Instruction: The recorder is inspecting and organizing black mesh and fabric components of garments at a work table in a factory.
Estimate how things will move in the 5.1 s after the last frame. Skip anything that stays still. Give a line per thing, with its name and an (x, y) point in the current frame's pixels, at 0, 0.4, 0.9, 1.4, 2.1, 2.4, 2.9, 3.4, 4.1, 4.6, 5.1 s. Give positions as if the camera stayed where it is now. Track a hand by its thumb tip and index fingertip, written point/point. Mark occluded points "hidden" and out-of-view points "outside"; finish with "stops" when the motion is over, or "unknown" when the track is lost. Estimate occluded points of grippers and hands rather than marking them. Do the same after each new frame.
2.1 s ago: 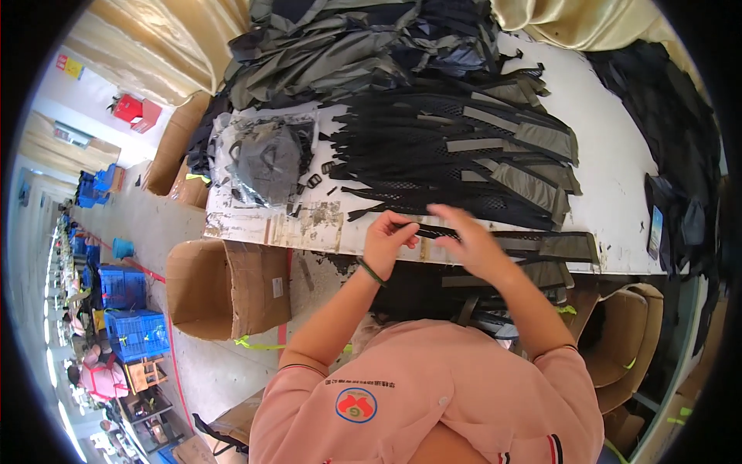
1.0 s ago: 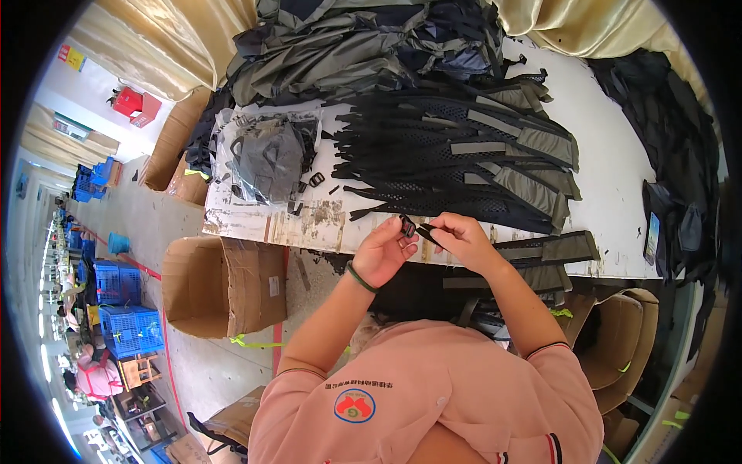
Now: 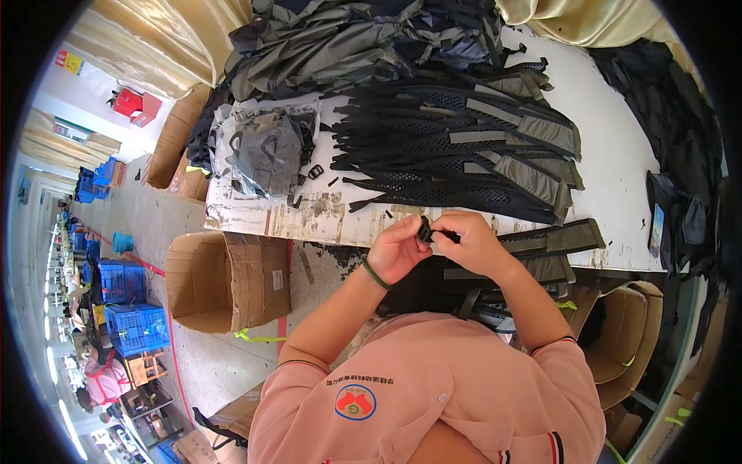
black mesh shoulder strap with gray end: (519, 244) (519, 243) (519, 243) (519, 242) (517, 240) (513, 236) (515, 238) (475, 270) (473, 269) hidden hidden
black mesh shoulder strap with gray end: hidden hidden hidden hidden hidden hidden hidden (466, 192) (467, 195) (499, 236) (498, 229)
black plastic buckle: (424, 230) (423, 234) (427, 232) (428, 232) (430, 227) (439, 226) (439, 236) (380, 274) hidden hidden hidden
left hand: (415, 218)/(420, 225) (415, 221)/(424, 226) (419, 223)/(428, 230) (421, 221)/(428, 228) (428, 218)/(422, 218) (431, 226)/(425, 221) (439, 252)/(437, 236) (383, 278)/(381, 270) (386, 178)/(385, 182) (381, 201)/(380, 204) (324, 175)/(316, 167)
right hand: (437, 241)/(433, 237) (437, 245)/(433, 241) (437, 240)/(437, 235) (441, 239)/(440, 237) (442, 238)/(442, 230) (437, 239)/(449, 227) (451, 223)/(449, 224) (489, 180)/(494, 169) (513, 211)/(507, 201) (402, 222)/(398, 203) (399, 217)/(397, 213)

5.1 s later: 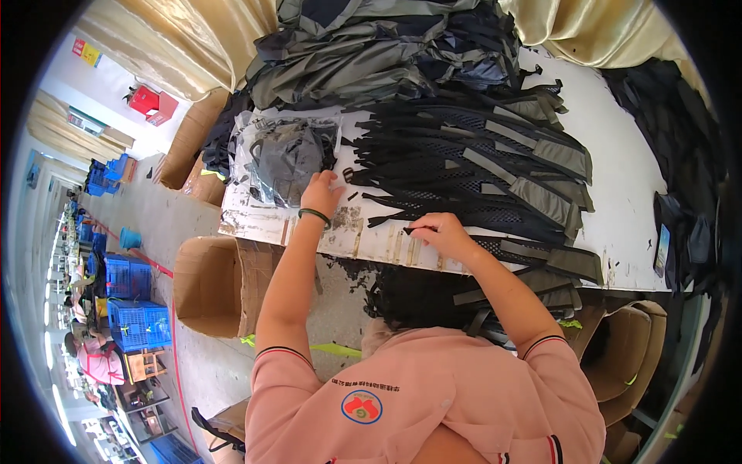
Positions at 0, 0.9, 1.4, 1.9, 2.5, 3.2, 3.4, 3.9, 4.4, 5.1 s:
black mesh shoulder strap with gray end: (510, 249) (513, 256) (522, 256) (525, 261) (529, 263) (540, 276) (536, 269) (552, 275) (530, 258) (490, 274)
black plastic buckle: (348, 175) (400, 230) (431, 243) (440, 240) (443, 252) (436, 271) (429, 274) (447, 279) (459, 273) hidden
left hand: (341, 189)/(333, 181) (388, 219)/(393, 224) (420, 231)/(430, 235) (428, 231)/(439, 240) (429, 242)/(440, 247) (461, 226)/(450, 228) (455, 227)/(444, 229) (476, 264)/(467, 249) (451, 279)/(450, 271) (454, 203)/(464, 212)
right hand: (415, 235)/(413, 231) (430, 236)/(425, 233) (441, 248)/(438, 241) (446, 238)/(445, 236) (448, 256)/(447, 252) (472, 240)/(470, 236) (466, 246)/(468, 239) (481, 248)/(490, 239) (459, 252)/(459, 252) (508, 194)/(503, 175)

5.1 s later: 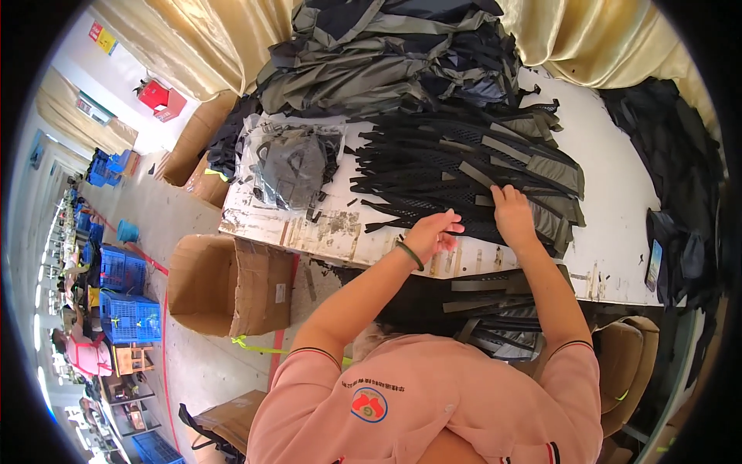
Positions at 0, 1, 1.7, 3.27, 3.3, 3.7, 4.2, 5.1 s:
black mesh shoulder strap with gray end: (481, 195) (506, 260) (505, 259) (528, 268) stops
black plastic buckle: hidden hidden hidden (426, 247) (428, 248) (435, 251) (439, 256) (444, 249)
clear plastic bag of buckles: (293, 165) (293, 165) (289, 177) (287, 183) stops
left hand: (449, 213)/(458, 223) (348, 192)/(337, 185) (298, 189)/(291, 185) (415, 235)/(428, 241) (417, 235)/(429, 241) (426, 237)/(435, 242) (434, 240)/(441, 247) (443, 237)/(439, 245)
right hand: (501, 207)/(497, 188) (426, 251)/(427, 246) (427, 251)/(429, 247) (447, 255)/(441, 252) (447, 255)/(440, 252) (445, 263)/(440, 259) (450, 270)/(452, 267) (455, 253)/(454, 250)

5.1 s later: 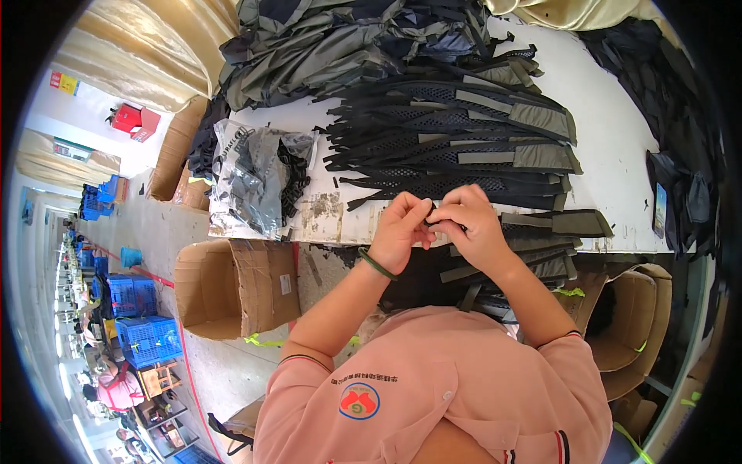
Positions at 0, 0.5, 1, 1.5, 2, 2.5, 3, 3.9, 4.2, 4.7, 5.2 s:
black mesh shoulder strap with gray end: (524, 222) (515, 221) (518, 223) (473, 244) (473, 244) hidden hidden hidden hidden hidden hidden
black mesh shoulder strap with gray end: hidden hidden hidden (462, 157) (470, 172) (473, 217) (494, 219) (508, 222) (511, 222) (512, 218) (508, 213)
black plastic buckle: (429, 217) (441, 217) (443, 226) hidden hidden hidden hidden hidden hidden hidden hidden
black plastic buckle: hidden hidden hidden hidden hidden hidden (308, 180) (408, 218) (412, 217) (418, 212) (430, 215)
left hand: (427, 204)/(424, 213) (434, 220)/(428, 215) (441, 243)/(440, 231) (374, 262)/(365, 249) (414, 176)/(415, 164) (394, 228)/(392, 221) (316, 184)/(308, 178) (399, 207)/(404, 210) (403, 207)/(407, 211) (416, 208)/(417, 211) (424, 219)/(419, 213)
right hand: (442, 220)/(439, 216) (438, 229)/(451, 217) (447, 219)/(448, 219) (493, 159)/(490, 140) (503, 172)/(503, 163) (505, 217)/(503, 195) (405, 223)/(402, 218) (422, 222)/(415, 221) (427, 227)/(424, 220) (432, 224)/(429, 219) (430, 228)/(442, 214)

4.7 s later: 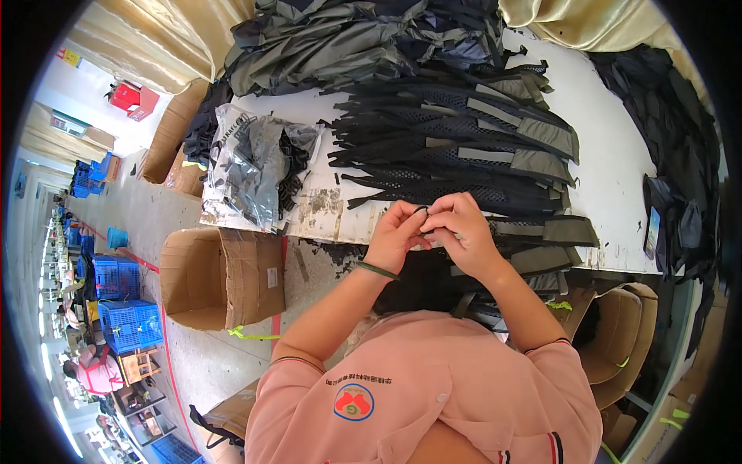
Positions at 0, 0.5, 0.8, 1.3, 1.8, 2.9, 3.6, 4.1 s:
black mesh shoulder strap with gray end: (514, 230) (510, 224) (509, 226) (491, 249) (468, 266) hidden hidden hidden
black mesh shoulder strap with gray end: hidden hidden hidden hidden (469, 187) (493, 246) (501, 247) (505, 258)
black plastic buckle: (423, 216) (434, 220) (438, 227) (407, 254) hidden hidden hidden hidden
black plastic buckle: hidden hidden hidden hidden hidden hidden (317, 186) (401, 216)
left hand: (421, 211)/(421, 215) (428, 223)/(423, 217) (438, 242)/(434, 228) (409, 269)/(406, 257) (402, 248)/(395, 239) (374, 208)/(368, 206) (326, 191)/(321, 187) (396, 215)/(397, 202)
right hand: (436, 229)/(434, 225) (433, 233)/(447, 220) (445, 223)/(453, 216) (487, 229)/(496, 224) (497, 192)/(502, 183) (407, 224)/(403, 212) (408, 227)/(405, 222) (413, 230)/(410, 231)

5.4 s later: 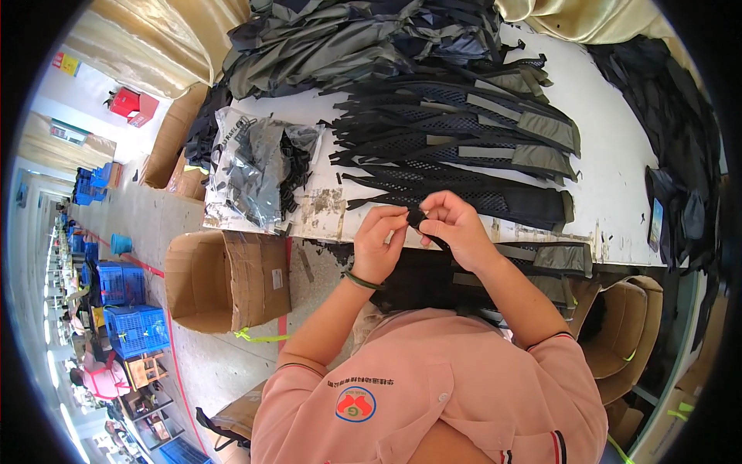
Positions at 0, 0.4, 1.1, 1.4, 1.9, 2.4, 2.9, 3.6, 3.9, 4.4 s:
black mesh shoulder strap with gray end: (508, 253) (510, 253) (508, 237) (507, 243) (474, 245) (474, 245) hidden hidden hidden hidden
black mesh shoulder strap with gray end: (466, 203) (466, 203) (466, 203) (466, 203) (466, 203) (459, 197) (471, 243) (480, 244) (474, 243) (487, 245)
black plastic buckle: (414, 217) (417, 225) (432, 228) (431, 238) hidden hidden hidden hidden hidden hidden
left hand: (406, 226)/(405, 219) (410, 217)/(412, 221) (429, 240)/(426, 229) (428, 253)/(429, 237) (378, 232)/(368, 212) (381, 204)/(387, 195) (379, 219)/(387, 211) (375, 230)/(377, 220) (363, 209)/(360, 204) (299, 181)/(294, 174)
right hand: (424, 223)/(420, 219) (426, 240)/(422, 235) (428, 241)/(441, 226) (438, 232)/(436, 229) (488, 216)/(482, 201) (495, 212)/(483, 196) (519, 233)/(511, 227) (401, 238)/(397, 239) (391, 231)/(392, 230) (395, 234)/(396, 231)

